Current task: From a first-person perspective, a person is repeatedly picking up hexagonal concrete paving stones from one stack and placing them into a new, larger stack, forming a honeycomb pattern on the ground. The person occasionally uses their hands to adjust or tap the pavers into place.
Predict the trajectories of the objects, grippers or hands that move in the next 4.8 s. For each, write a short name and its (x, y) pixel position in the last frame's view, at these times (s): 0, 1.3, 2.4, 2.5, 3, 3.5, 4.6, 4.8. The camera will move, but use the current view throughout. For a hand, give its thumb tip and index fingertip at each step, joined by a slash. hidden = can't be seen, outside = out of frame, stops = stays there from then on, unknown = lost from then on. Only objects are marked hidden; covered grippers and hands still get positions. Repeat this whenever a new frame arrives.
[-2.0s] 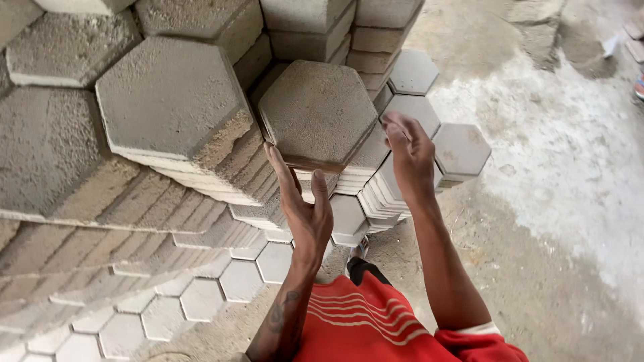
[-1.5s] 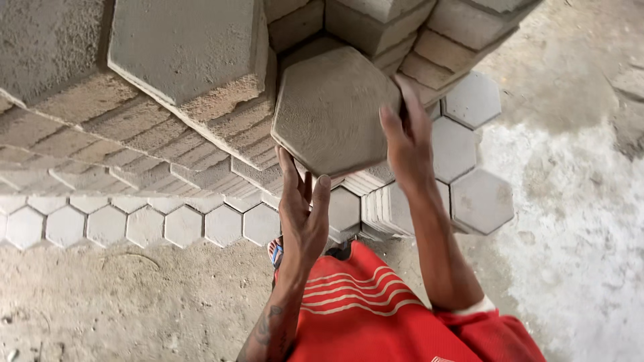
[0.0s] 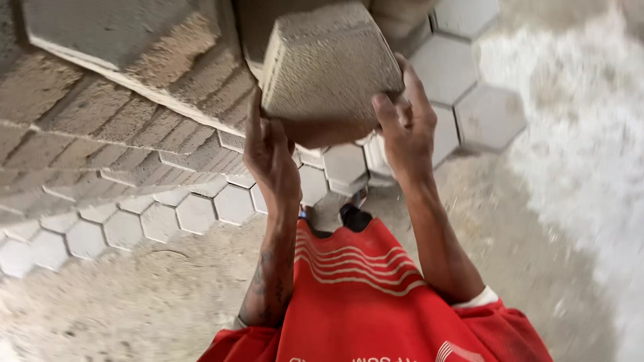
grey hexagonal concrete paver: (328, 80) (352, 166) (355, 156) (354, 157) (355, 158) (350, 163) stops
left hand: (274, 123)/(255, 92) (336, 169)/(330, 158) (339, 179)/(343, 162) (339, 180)/(343, 162) (338, 180)/(344, 163) (334, 190)/(336, 167) (299, 138)/(251, 108) (298, 131)/(253, 103)
right hand: (380, 96)/(400, 57) (362, 182)/(372, 169) (353, 184)/(357, 164) (354, 185)/(357, 165) (355, 188)/(358, 165) (353, 199)/(359, 184) (338, 125)/(335, 109) (382, 74)/(385, 59)

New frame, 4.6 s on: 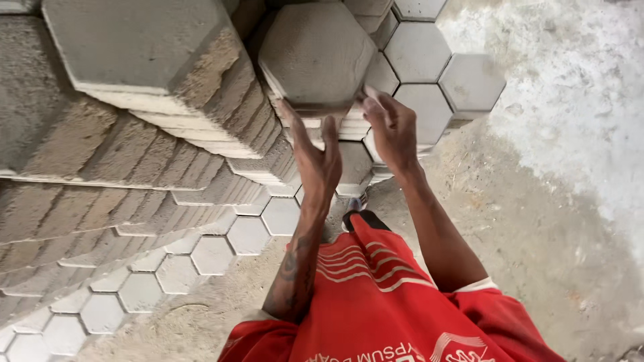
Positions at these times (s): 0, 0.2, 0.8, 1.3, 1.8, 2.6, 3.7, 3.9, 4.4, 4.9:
grey hexagonal concrete paver: (317, 54) (317, 54) (333, 59) (334, 50) (337, 64) (364, 170) (354, 163) (355, 161) (354, 155) (352, 155)
left hand: (332, 122)/(283, 102) (331, 115)/(280, 100) (344, 104)/(297, 101) (311, 102)/(285, 85) (305, 110)/(286, 98) (323, 180)/(314, 162) (338, 175)/(326, 163) (355, 187)/(346, 167) (350, 176)/(344, 160) (349, 178)/(340, 162)
right hand: (368, 101)/(356, 91) (392, 50)/(387, 40) (381, 26)/(369, 39) (368, 12)/outside (379, 38)/(376, 17) (393, 178)/(404, 161) (366, 164)/(379, 155) (360, 177)/(371, 157) (359, 177)/(362, 159) (356, 176)/(362, 159)

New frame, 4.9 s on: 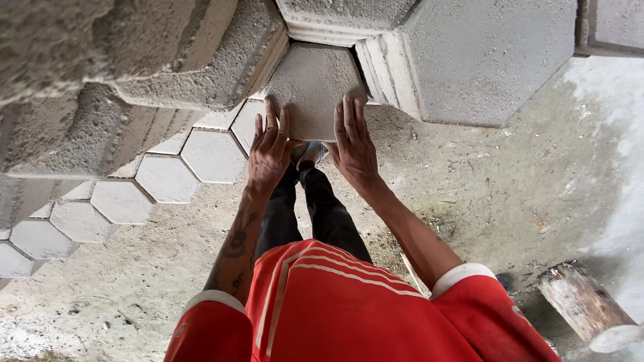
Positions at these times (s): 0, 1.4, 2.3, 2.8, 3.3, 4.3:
right hand: (320, 138)/(334, 106) (341, 156)/(361, 120) unknown

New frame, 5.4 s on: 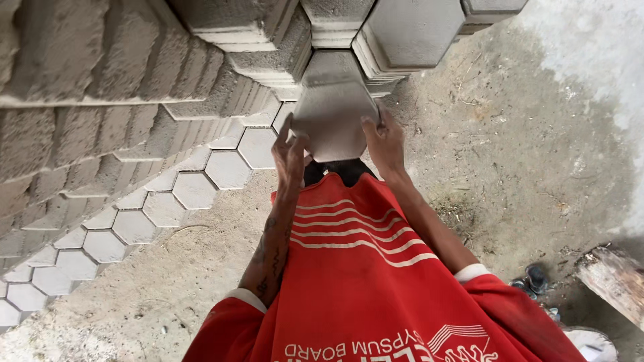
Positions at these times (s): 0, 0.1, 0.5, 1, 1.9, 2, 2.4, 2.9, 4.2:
grey hexagonal concrete paver: (334, 121) (336, 118) (333, 93) (334, 86) (332, 78) (333, 76) (327, 79) stops
grey hexagonal concrete paver: (221, 8) (221, 8) (221, 8) (221, 8) (221, 8) (221, 8) (221, 8) (221, 8) (249, 20)
left hand: (309, 142)/(292, 118) (310, 139)/(297, 112) (308, 99)/(300, 84) (328, 112)/(326, 89) (321, 114)/(325, 86) (319, 117)/(323, 88) (298, 113)/(295, 100) (210, 122)/(206, 96) (238, 69)/(240, 60)
right hand: (361, 118)/(374, 99) (365, 118)/(374, 104) (356, 90)/(367, 79) (345, 110)/(340, 91) (352, 114)/(343, 88) (349, 113)/(343, 90) outside (275, 64)/(285, 91) outside

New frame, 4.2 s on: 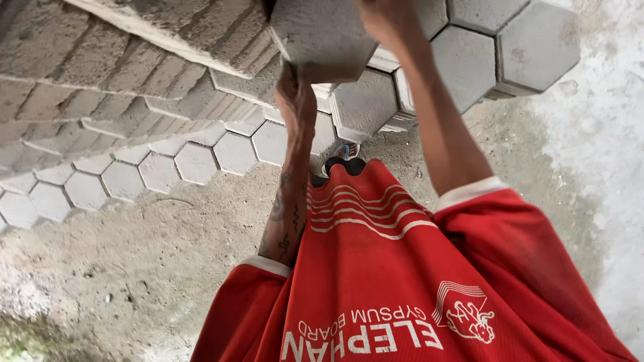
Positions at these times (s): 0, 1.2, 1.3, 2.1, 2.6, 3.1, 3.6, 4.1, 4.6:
grey hexagonal concrete paver: (322, 28) (369, 109) (366, 111) (373, 97) (364, 100) stops
left hand: (303, 64)/(306, 57) (345, 143)/(339, 114) (346, 145)/(350, 120) (359, 126)/(359, 105) (342, 141)/(345, 125) (319, 144)/(318, 133) (312, 82)/(304, 63) (316, 42)/(299, 38) (307, 66)/(308, 53)
right hand: outside (359, 137)/(372, 110) (357, 149)/(366, 121) (371, 132)/(373, 106) (370, 132)/(371, 107) (353, 133)/(363, 110) (362, 9)/outside (364, 1)/outside (354, 42)/(364, 60)

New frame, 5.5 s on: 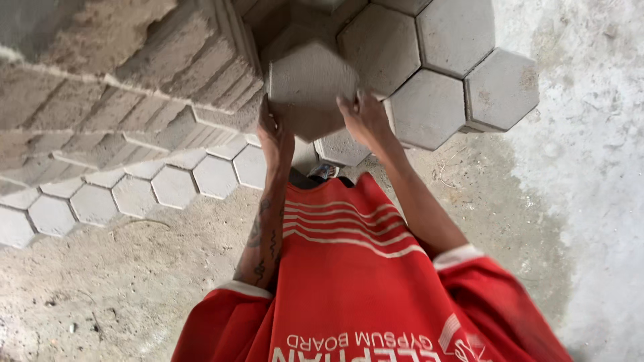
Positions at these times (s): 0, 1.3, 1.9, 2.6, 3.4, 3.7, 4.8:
grey hexagonal concrete paver: (312, 90) (356, 145) (361, 134) stops
left hand: (277, 110)/(275, 97) (332, 143)/(327, 131) (354, 169)/(356, 143) (348, 170)/(330, 131) (291, 173)/(293, 152) (285, 167)/(288, 146) (408, 130)/(398, 104)
right hand: (338, 94)/(352, 103) (378, 152)/(398, 147) (365, 172)/(376, 145) (342, 177)/(361, 145) (345, 165)/(363, 159) (333, 168)/(351, 142) (459, 135)/(461, 112)

